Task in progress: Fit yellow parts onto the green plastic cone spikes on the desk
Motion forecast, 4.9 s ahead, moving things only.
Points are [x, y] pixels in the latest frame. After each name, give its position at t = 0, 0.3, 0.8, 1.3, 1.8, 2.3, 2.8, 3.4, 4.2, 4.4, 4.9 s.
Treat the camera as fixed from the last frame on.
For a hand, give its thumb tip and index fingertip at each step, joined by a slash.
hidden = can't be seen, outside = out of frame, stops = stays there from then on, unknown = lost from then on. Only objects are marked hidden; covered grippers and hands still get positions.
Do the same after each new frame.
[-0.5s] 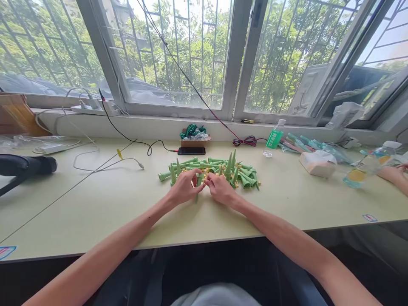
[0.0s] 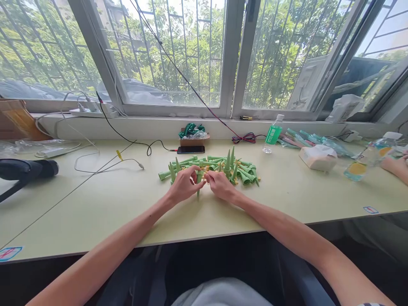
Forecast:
left hand: [204, 182]/[202, 174] [204, 182]/[201, 174] [204, 182]/[202, 174] [204, 182]/[202, 174] [204, 183]/[202, 174] [205, 183]/[203, 172] [202, 178]/[207, 175] [207, 180]/[207, 180] stops
right hand: [206, 175]/[210, 185] [205, 174]/[209, 185] [205, 174]/[210, 186] [205, 173]/[210, 186] [205, 173]/[210, 187] [205, 172]/[210, 184] [208, 167]/[213, 181] [205, 169]/[213, 185] stops

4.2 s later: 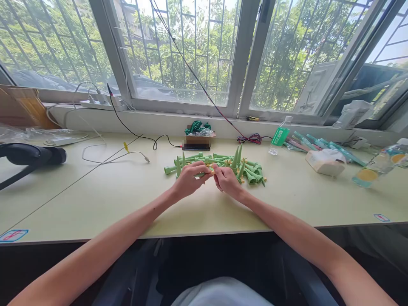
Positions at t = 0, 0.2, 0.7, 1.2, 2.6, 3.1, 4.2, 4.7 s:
green plastic cone spike: [203, 174] [203, 174] [203, 174] [204, 176] [205, 172] [201, 167] [194, 166] [192, 165]
left hand: [214, 175]/[212, 177] [213, 175]/[213, 174] [213, 174]/[213, 174] [213, 176]/[213, 179] [210, 180]/[206, 177] [206, 171]/[204, 171] [197, 168]/[199, 158] [196, 168]/[197, 157]
right hand: [213, 164]/[219, 183] [213, 163]/[219, 183] [212, 165]/[218, 182] [211, 167]/[221, 181] [212, 170]/[216, 177] [211, 173]/[212, 176] [210, 177]/[209, 175] [210, 178]/[209, 175]

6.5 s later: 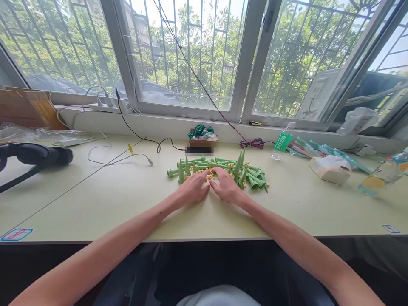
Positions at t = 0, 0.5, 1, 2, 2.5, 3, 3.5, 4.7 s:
green plastic cone spike: hidden [211, 177] [215, 179] [209, 177] [207, 168] [207, 167] [211, 173] [207, 172]
left hand: [208, 184]/[212, 175] [208, 184]/[211, 173] [205, 183]/[211, 177] [212, 174]/[213, 175] [210, 172]/[209, 163] [207, 173]/[207, 165] [213, 176]/[214, 175] [209, 167]/[205, 173]
right hand: [211, 181]/[209, 171] [215, 181]/[210, 172] [215, 182]/[210, 174] [211, 182]/[208, 171] [213, 179]/[212, 169] [211, 185]/[205, 179] [212, 186]/[207, 185] [213, 176]/[214, 183]

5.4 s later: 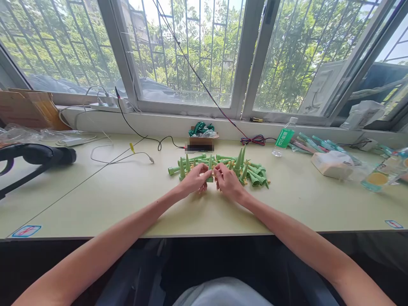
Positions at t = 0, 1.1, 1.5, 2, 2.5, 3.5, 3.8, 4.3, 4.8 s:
left hand: [215, 170]/[209, 174] [215, 168]/[209, 175] [215, 168]/[211, 173] [215, 169]/[211, 172] [212, 168]/[211, 170] [211, 168]/[210, 162] [211, 167]/[210, 162] [212, 169]/[210, 165] [213, 170]/[209, 170]

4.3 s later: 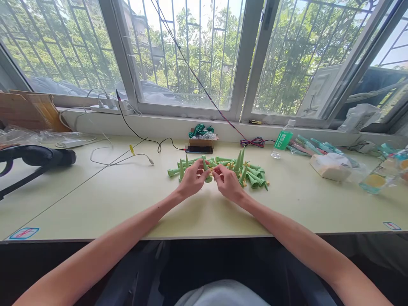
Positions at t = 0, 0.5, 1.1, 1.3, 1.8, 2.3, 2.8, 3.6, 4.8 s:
left hand: [211, 170]/[210, 167] [213, 172]/[209, 172] [213, 171]/[209, 172] [211, 170]/[208, 170] [210, 172]/[208, 171] [211, 173]/[208, 173] [211, 173]/[208, 172] [211, 169]/[209, 172] [210, 165]/[208, 187]
right hand: [213, 172]/[212, 176] [214, 172]/[213, 172] [213, 172]/[212, 176] [211, 174]/[210, 174] [212, 175]/[211, 178] [213, 175]/[215, 184] [212, 172]/[216, 185] [211, 175]/[213, 183] [219, 166]/[219, 175]

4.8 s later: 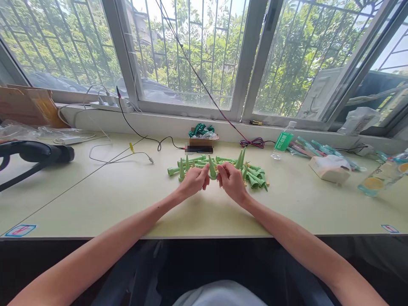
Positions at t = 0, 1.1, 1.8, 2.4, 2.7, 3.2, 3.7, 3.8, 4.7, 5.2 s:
green plastic cone spike: [212, 170] [217, 184] [214, 170] [211, 169] [212, 167] [211, 169] [215, 171] [216, 172] [215, 168] hidden
left hand: [210, 164]/[208, 186] [220, 179]/[213, 183] [216, 178]/[209, 178] [215, 176]/[212, 171] [211, 165]/[211, 172] [210, 163]/[215, 187] [215, 169]/[216, 178] [216, 171]/[214, 178] [214, 174]/[215, 174] [214, 167]/[212, 180]

